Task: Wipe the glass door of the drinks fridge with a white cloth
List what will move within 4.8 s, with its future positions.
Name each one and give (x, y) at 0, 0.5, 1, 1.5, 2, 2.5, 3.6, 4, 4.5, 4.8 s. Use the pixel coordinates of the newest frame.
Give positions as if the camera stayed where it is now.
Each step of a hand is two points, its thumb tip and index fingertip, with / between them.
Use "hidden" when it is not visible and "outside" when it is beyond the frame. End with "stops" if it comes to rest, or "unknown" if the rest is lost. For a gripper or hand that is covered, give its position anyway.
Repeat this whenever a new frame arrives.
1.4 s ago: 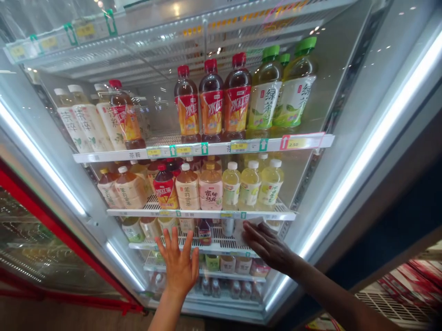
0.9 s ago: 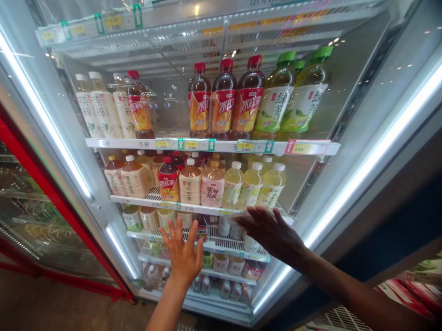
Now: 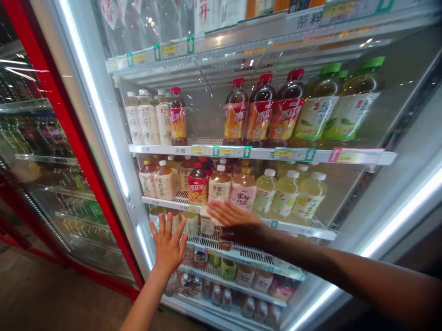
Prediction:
white cloth: (214, 211) (162, 167) (130, 94) outside outside outside outside outside outside outside
left hand: (182, 232)/(185, 219) (143, 200)/(137, 186) (101, 102)/(81, 66) (104, 39)/outside outside outside outside (134, 16)/outside (84, 53)/(70, 11) (90, 73)/(56, 21)
right hand: (216, 237)/(206, 212) (165, 200)/(155, 170) (146, 127)/(112, 79) (131, 12)/outside outside unknown

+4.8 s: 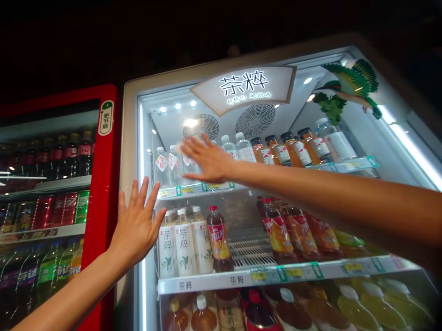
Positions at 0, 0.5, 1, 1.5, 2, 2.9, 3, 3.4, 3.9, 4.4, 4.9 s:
white cloth: (188, 152) (264, 166) (381, 144) (389, 174) (288, 168) (222, 189) (230, 214) (272, 234) (359, 228) (428, 232) outside
left hand: (164, 209)/(161, 181) (212, 208)/(214, 180) (316, 185)/(331, 152) (342, 186)/(364, 153) (262, 220)/(274, 189) (193, 243)/(191, 213) (196, 244)/(194, 214) (235, 249)/(236, 217) (337, 293)/(345, 256) (392, 314)/(402, 273) outside
right hand: (181, 183)/(177, 151) (265, 200)/(248, 160) (381, 191)/(355, 149) (409, 204)/(376, 156) (302, 229)/(283, 180) (230, 246)/(219, 199) (239, 269)/(224, 213) (273, 271)/(263, 216) (358, 284)/(361, 227) (419, 296)/(434, 241) outside/(347, 320)

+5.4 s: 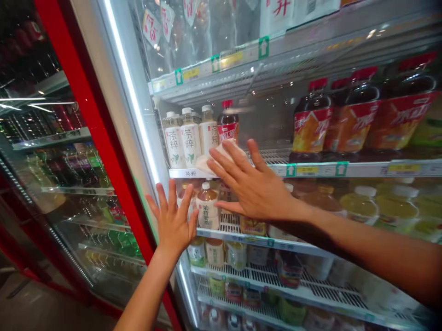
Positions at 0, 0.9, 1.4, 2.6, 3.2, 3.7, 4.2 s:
white cloth: (215, 161) (300, 200) outside (437, 147) (215, 148) (237, 185) (435, 95)
left hand: (196, 208)/(191, 187) (243, 202)/(252, 180) (404, 212)/outside (306, 236)/(327, 209) (188, 220)/(182, 200) (206, 199)/(199, 177) (281, 187)/(295, 156)
right hand: (215, 215)/(208, 176) (315, 240)/(299, 198) outside (390, 227)/(397, 182) (215, 198)/(200, 169) (251, 201)/(231, 168) (409, 179)/(411, 128)

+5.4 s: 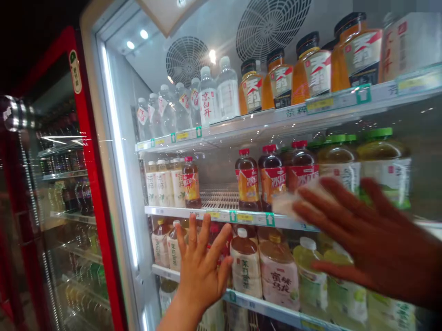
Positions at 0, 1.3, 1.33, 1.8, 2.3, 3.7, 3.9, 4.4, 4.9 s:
white cloth: (300, 199) (157, 104) (159, 113) (243, 126) outside (141, 79) (139, 118) (160, 87) (306, 217)
left hand: (226, 250)/(228, 224) (139, 162)/(134, 139) (141, 162)/(137, 138) (215, 143)/(224, 107) (305, 110)/(352, 38) (137, 142)/(125, 113) (133, 143)/(120, 116) (143, 155)/(129, 129) (231, 264)/(230, 239)
right hand: (296, 271)/(277, 226) (166, 157)/(154, 125) (168, 158)/(157, 123) (263, 165)/(236, 117) (414, 128)/(395, 37) (147, 119)/(143, 83) (141, 133)/(135, 100) (159, 133)/(160, 95) (278, 263)/(300, 228)

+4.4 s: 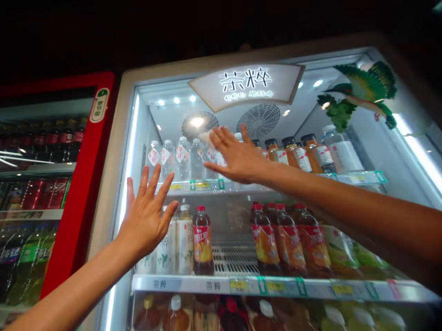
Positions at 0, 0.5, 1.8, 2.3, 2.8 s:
white cloth: (213, 143) (366, 291) outside outside (212, 324)
left hand: (175, 203)/(175, 174) outside outside outside outside/(175, 315)
right hand: (203, 182)/(204, 147) outside/(378, 308) outside outside outside/(208, 307)

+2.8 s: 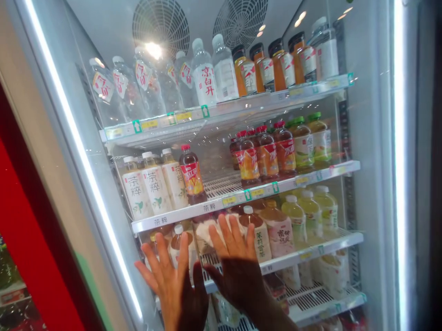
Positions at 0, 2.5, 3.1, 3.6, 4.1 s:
white cloth: (215, 231) hidden (170, 160) (232, 159) (378, 26)
left hand: (190, 261)/(183, 237) (194, 194)/(204, 156) (138, 177)/(132, 134) (173, 167)/(175, 121) (302, 124)/(324, 77)

